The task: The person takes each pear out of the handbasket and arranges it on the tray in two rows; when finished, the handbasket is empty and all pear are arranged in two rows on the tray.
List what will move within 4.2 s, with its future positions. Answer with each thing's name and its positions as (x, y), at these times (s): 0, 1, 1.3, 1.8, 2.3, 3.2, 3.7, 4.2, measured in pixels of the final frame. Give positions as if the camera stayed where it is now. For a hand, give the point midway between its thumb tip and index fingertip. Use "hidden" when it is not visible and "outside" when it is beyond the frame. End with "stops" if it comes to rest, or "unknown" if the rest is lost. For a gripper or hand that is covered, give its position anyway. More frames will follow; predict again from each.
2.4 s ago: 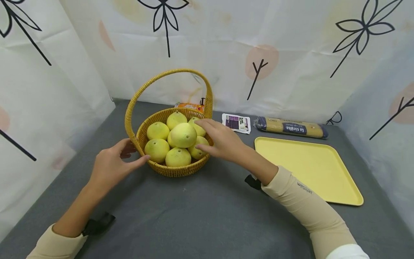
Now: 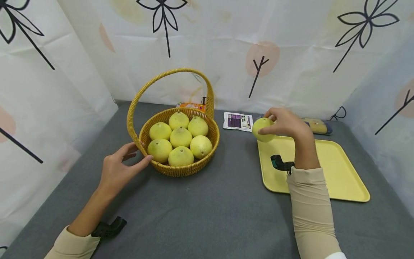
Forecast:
yellow-green pear: (263, 129) (268, 137) stops
yellow-green pear: (201, 147) (201, 147) (201, 147) (201, 147) (200, 146) (199, 143) (199, 141) (208, 135)
right hand: (260, 125) (267, 133) (263, 131) (205, 141) (193, 141) (192, 144) (193, 139) (205, 133)

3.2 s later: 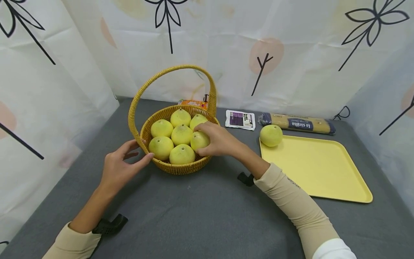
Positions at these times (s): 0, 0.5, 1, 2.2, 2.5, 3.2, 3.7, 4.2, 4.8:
yellow-green pear: (201, 142) (201, 140) (210, 133) (251, 131) (267, 127) (298, 123) (296, 135) (293, 138) (292, 139)
right hand: (194, 142) (195, 138) (207, 131) (249, 127) (265, 121) (295, 116) (295, 128) (293, 131) (291, 130)

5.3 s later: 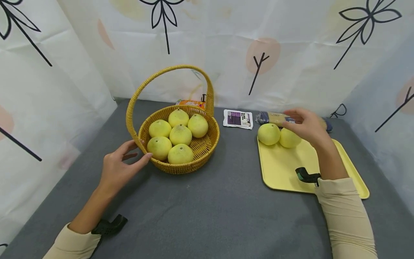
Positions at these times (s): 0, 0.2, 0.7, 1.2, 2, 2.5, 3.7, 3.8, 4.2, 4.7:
yellow-green pear: (180, 155) (180, 155) (180, 155) (180, 155) (179, 151) (182, 144) (201, 131) (203, 130) (212, 128) (222, 127)
right hand: (282, 117) (264, 120) (201, 142) (176, 152) (176, 148) (182, 137) (203, 122) (205, 121) (214, 119) (226, 119)

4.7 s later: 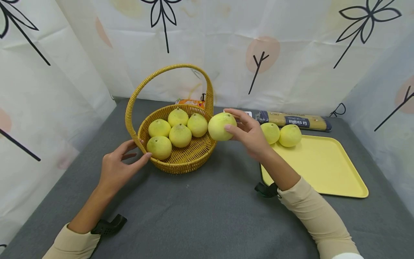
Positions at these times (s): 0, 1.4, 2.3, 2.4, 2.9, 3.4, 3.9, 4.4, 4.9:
yellow-green pear: (222, 127) (303, 111) (313, 132) (313, 133) (311, 136) stops
right hand: (225, 118) (310, 100) (317, 122) (316, 124) (315, 128) (316, 131) (313, 113) (253, 110) (199, 122)

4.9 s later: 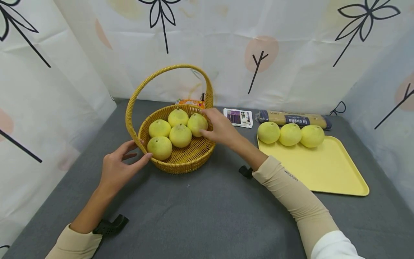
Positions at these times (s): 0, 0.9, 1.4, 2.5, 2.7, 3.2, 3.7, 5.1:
yellow-green pear: (197, 125) (196, 125) (196, 122) (209, 128) (212, 129) (222, 132) (231, 136) (314, 114)
right hand: (199, 122) (193, 125) (192, 121) (206, 125) (210, 125) (219, 130) (229, 132) (316, 107)

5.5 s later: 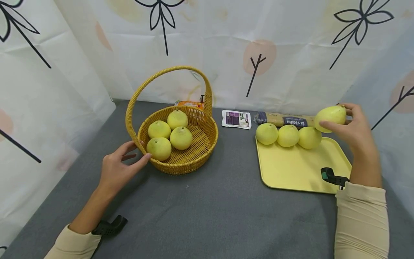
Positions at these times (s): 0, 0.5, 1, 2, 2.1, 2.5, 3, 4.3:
yellow-green pear: (330, 119) (339, 135) (332, 138) stops
right hand: (332, 112) (343, 129) (337, 135) (272, 117) (257, 121) (198, 131) (178, 132) (178, 134)

